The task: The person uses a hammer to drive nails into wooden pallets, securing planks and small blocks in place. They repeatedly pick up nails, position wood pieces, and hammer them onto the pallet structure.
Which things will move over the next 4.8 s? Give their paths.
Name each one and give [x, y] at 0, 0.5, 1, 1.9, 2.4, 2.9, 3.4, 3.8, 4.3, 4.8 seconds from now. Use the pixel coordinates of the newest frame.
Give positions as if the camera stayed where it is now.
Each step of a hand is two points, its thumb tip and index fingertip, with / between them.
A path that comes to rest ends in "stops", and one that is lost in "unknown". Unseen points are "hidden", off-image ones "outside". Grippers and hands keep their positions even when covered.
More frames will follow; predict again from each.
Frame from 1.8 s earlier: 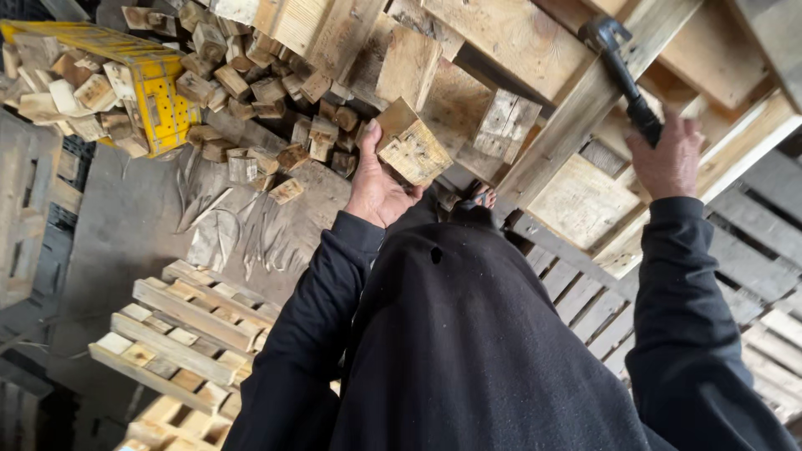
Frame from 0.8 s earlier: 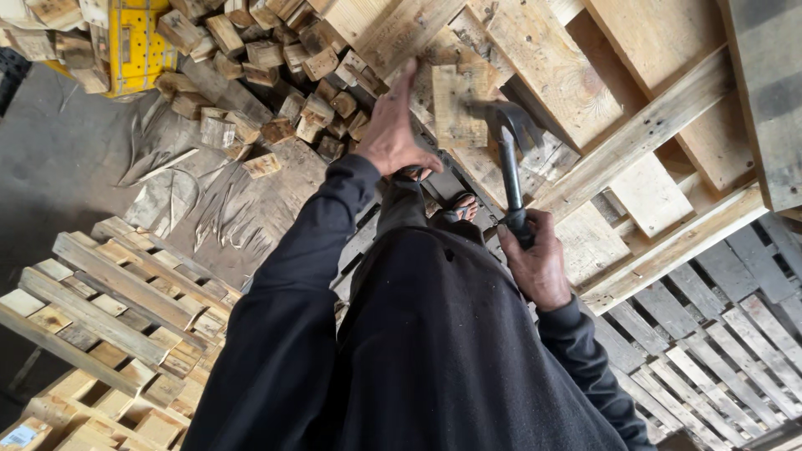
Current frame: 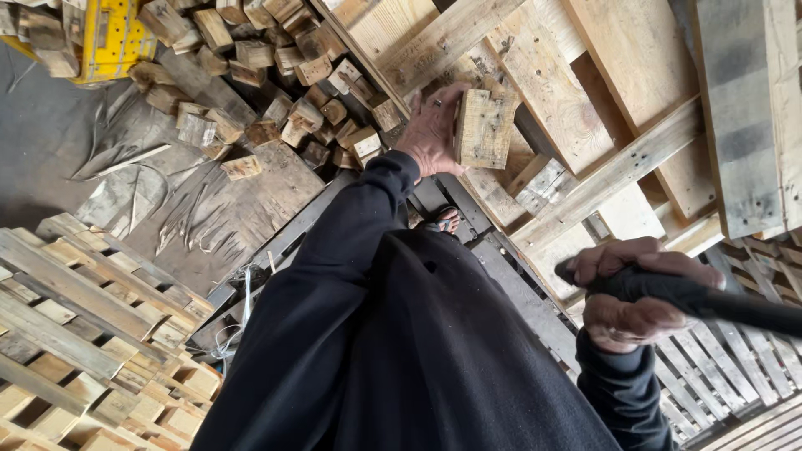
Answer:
claw hammer with black grip: [739, 309] [545, 184] [542, 170] [619, 180] [618, 181] [564, 190] [602, 262] [571, 248] [581, 265] [581, 265]
yellowish wooden block: [485, 128] [487, 127] [491, 131] [496, 127] [496, 127] [507, 136] [519, 182] [536, 191] [548, 178] [548, 178]
grey weathered wooden block: [540, 184] [540, 184] [540, 184] [540, 184] [540, 184] [540, 184] [540, 184] [540, 184] [529, 202] [516, 203]
light brown wooden block: [422, 59] [422, 59] [422, 59] [422, 59] [422, 59] [422, 59] [422, 59] [422, 59] [469, 125] [473, 149]
left hand: [468, 177]/[467, 85] [469, 179]/[467, 82] [475, 186]/[475, 88] [472, 181]/[477, 84] [473, 179]/[474, 82] [471, 177]/[474, 84] [451, 177]/[509, 129] [463, 204]/[516, 138] [471, 130]/[478, 90] [472, 147]/[491, 96]
right hand: [615, 297]/[614, 273] [541, 223]/[537, 225] [554, 219]/[558, 217] [568, 209]/[569, 206] [575, 212]/[570, 206] [549, 232]/[538, 238] [572, 276]/[574, 289] [543, 270]/[575, 271] [500, 227]/[552, 180] [484, 224]/[545, 191]

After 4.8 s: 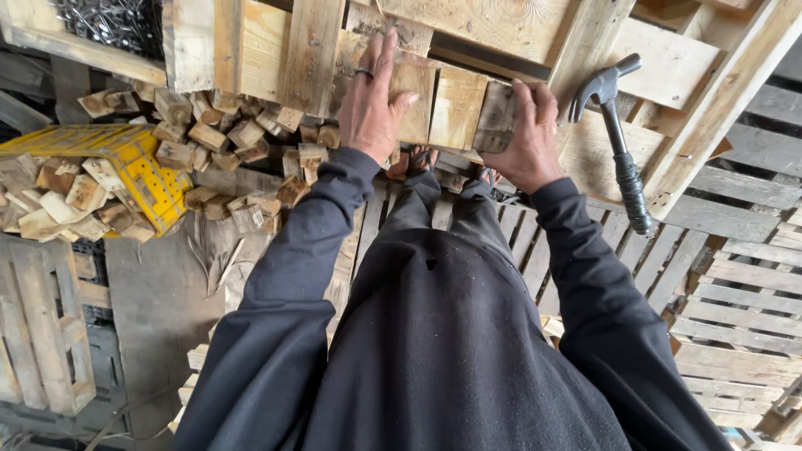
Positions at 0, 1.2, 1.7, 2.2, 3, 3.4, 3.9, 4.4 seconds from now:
claw hammer with black grip: [617, 140] [617, 140] [624, 107] [555, 152] [578, 141] outside outside [532, 134]
grey weathered wooden block: [497, 116] [457, 98] [457, 98] [460, 87] [462, 90] [469, 94] [469, 87] [458, 78]
left hand: [414, 92]/[387, 30] [467, 162]/[416, 92] [479, 119]/[414, 91] [462, 122]/[426, 63] [479, 129]/[415, 89] [486, 127]/[429, 92] [489, 117]/[427, 87] [486, 111]/[423, 83]
right hand: [487, 155]/[526, 80] [469, 171]/[521, 60] [617, 148]/[636, 140] [565, 185]/[560, 194] [575, 178]/[565, 187] [775, 283]/[707, 231] outside/[781, 224] [562, 163]/[559, 179]

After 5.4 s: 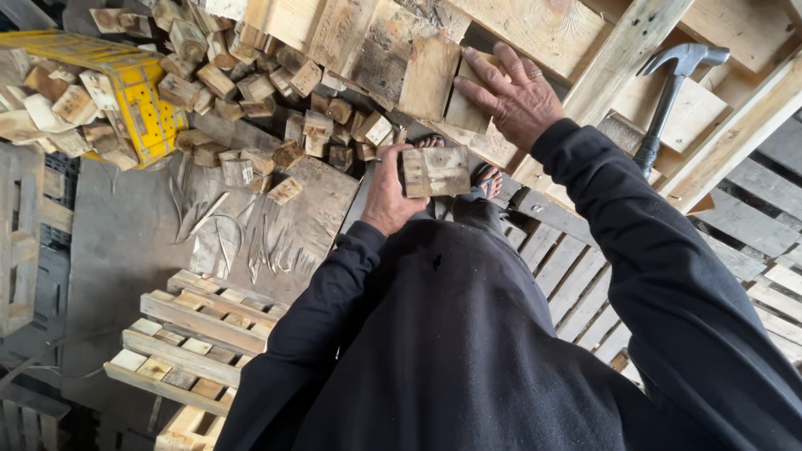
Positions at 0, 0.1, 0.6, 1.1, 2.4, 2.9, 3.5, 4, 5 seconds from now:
claw hammer with black grip: [662, 110] [662, 110] [662, 110] [662, 110] [662, 110] [633, 110] [680, 111] [556, 204] [457, 105]
yellowish wooden block: [471, 100] [470, 101] [624, 143] [592, 257] [608, 202] [626, 202] stops
grey weathered wooden block: [435, 172] [443, 177] [500, 167] [506, 138] stops
light brown wooden block: [429, 76] [429, 76] [429, 76] [429, 76] [429, 76] [426, 78] [403, 61] [426, 89] [408, 66]
left hand: [428, 195]/[409, 146] [431, 197]/[417, 148] [473, 183]/[488, 128] [547, 212]/[561, 147] [411, 127]/[394, 89] [433, 121]/[394, 63] [399, 74]/[352, 58] [432, 125]/[392, 80] [424, 103]/[381, 58]
right hand: [492, 107]/[454, 77] [493, 114]/[455, 73] [598, 181]/[669, 139] [555, 273]/[608, 267] [586, 232]/[632, 184] [579, 133]/[628, 109] [649, 127]/[659, 120] [527, 247]/[523, 252] [465, 167]/[466, 175]

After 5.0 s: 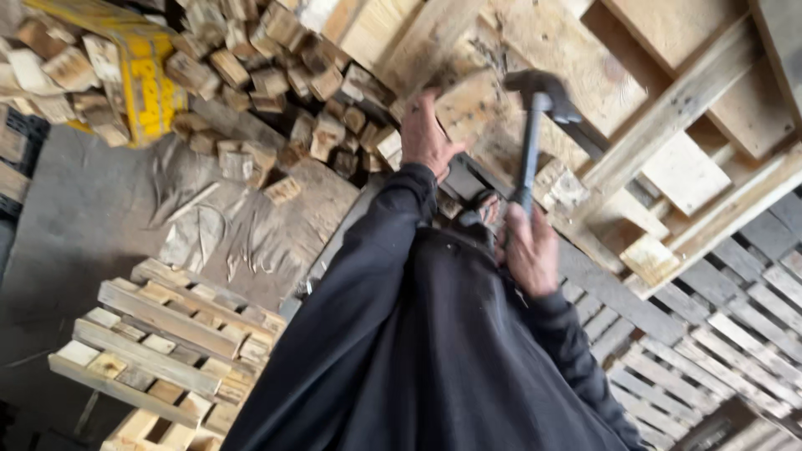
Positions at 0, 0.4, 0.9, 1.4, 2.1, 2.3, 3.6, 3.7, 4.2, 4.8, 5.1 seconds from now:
claw hammer with black grip: [530, 157] [533, 163] [548, 152] [574, 146] [505, 176] [687, 238] [548, 148] [662, 222] [655, 198] [493, 152] [668, 156]
light brown wooden block: [466, 105] [468, 105] [470, 101] [472, 100] [470, 99] [477, 96] [480, 91] [482, 92] [484, 89] [474, 91] [477, 99]
left hand: [467, 138]/[436, 91] [470, 138]/[434, 92] [469, 144]/[436, 95] [470, 142]/[440, 91] [471, 137]/[441, 88] [471, 137]/[443, 88] [478, 135]/[443, 83] [478, 133]/[443, 82] [480, 130]/[444, 80] [472, 130]/[435, 81] [478, 142]/[445, 67]
right hand: [519, 209]/[513, 215] [529, 211]/[524, 213] [549, 208]/[532, 214] [530, 196]/[525, 198] [515, 209]/[512, 221] [575, 249]/[562, 238] [540, 201]/[527, 212] [564, 241]/[553, 224] [549, 237]/[548, 211] [498, 201]/[494, 211] [647, 210]/[678, 208]

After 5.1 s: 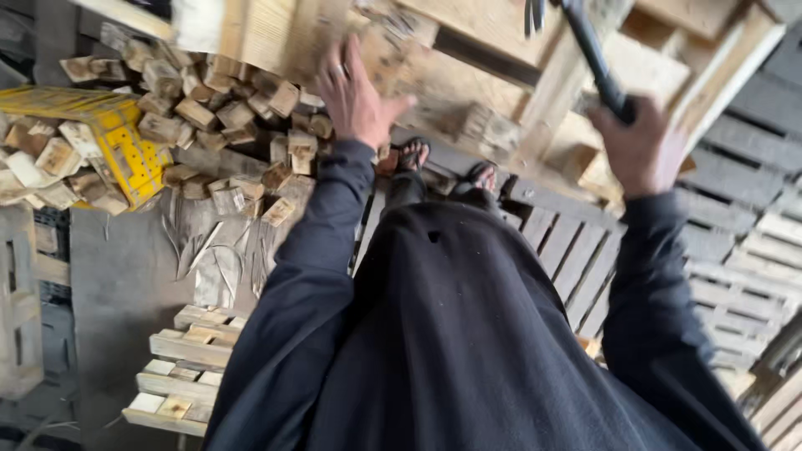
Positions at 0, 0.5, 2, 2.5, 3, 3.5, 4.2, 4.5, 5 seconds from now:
claw hammer with black grip: [589, 53] [621, 51] [638, 95] stops
yellowish wooden block: [591, 172] [591, 172] [591, 172] [591, 172] [584, 190] [572, 194] stops
grey weathered wooden block: [490, 130] [490, 130] [490, 130] [490, 130] [495, 148] hidden hidden hidden hidden
light brown wooden block: [386, 60] [432, 97] [361, 111] [343, 92] stops
left hand: [410, 102]/[347, 39] [423, 133]/[431, 74] [360, 120]/[385, 85] [457, 188]/[490, 117] [464, 172]/[489, 127] [451, 180]/[486, 114] [515, 176]/[536, 132] [523, 172]/[544, 136] [509, 164]/[522, 134]
right hand: [591, 116]/[625, 105] [653, 107]/[675, 81] [568, 163]/[570, 151] [585, 228]/[631, 190] [566, 213]/[592, 175] [524, 215]/[577, 179] [516, 201]/[553, 173] [510, 201]/[527, 178] [518, 206]/[536, 177]

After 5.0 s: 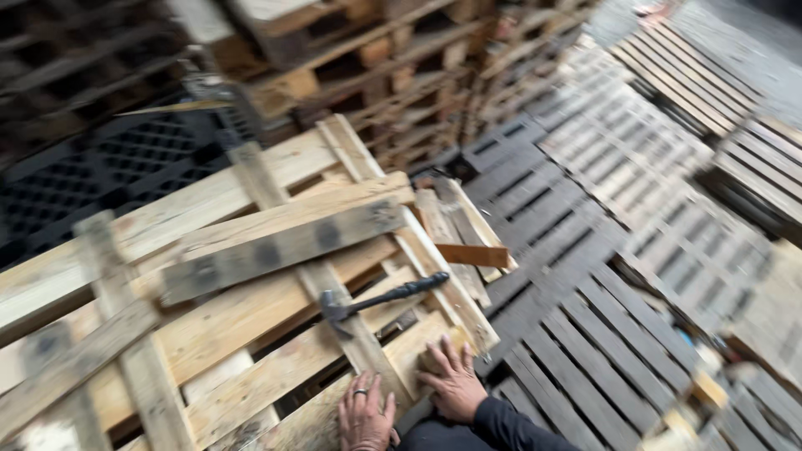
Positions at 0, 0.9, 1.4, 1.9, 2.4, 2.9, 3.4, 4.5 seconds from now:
grey plank with dark stains: [283, 251] [283, 251] [283, 251] [283, 251] [283, 251] [283, 251] [283, 251] [278, 305]
left hand: [393, 393]/[376, 370] [394, 380]/[379, 364] [397, 379]/[383, 358] [393, 387]/[381, 370] [392, 394]/[379, 377] [390, 398]/[379, 382] [395, 390]/[379, 371] [334, 354]/[328, 348]
right hand: [435, 401]/[417, 375] [433, 395]/[413, 364] [430, 413]/[415, 387] [432, 412]/[417, 387] [432, 411]/[419, 389] [432, 413]/[418, 387] [437, 354]/[430, 326] [400, 318]/[398, 302]

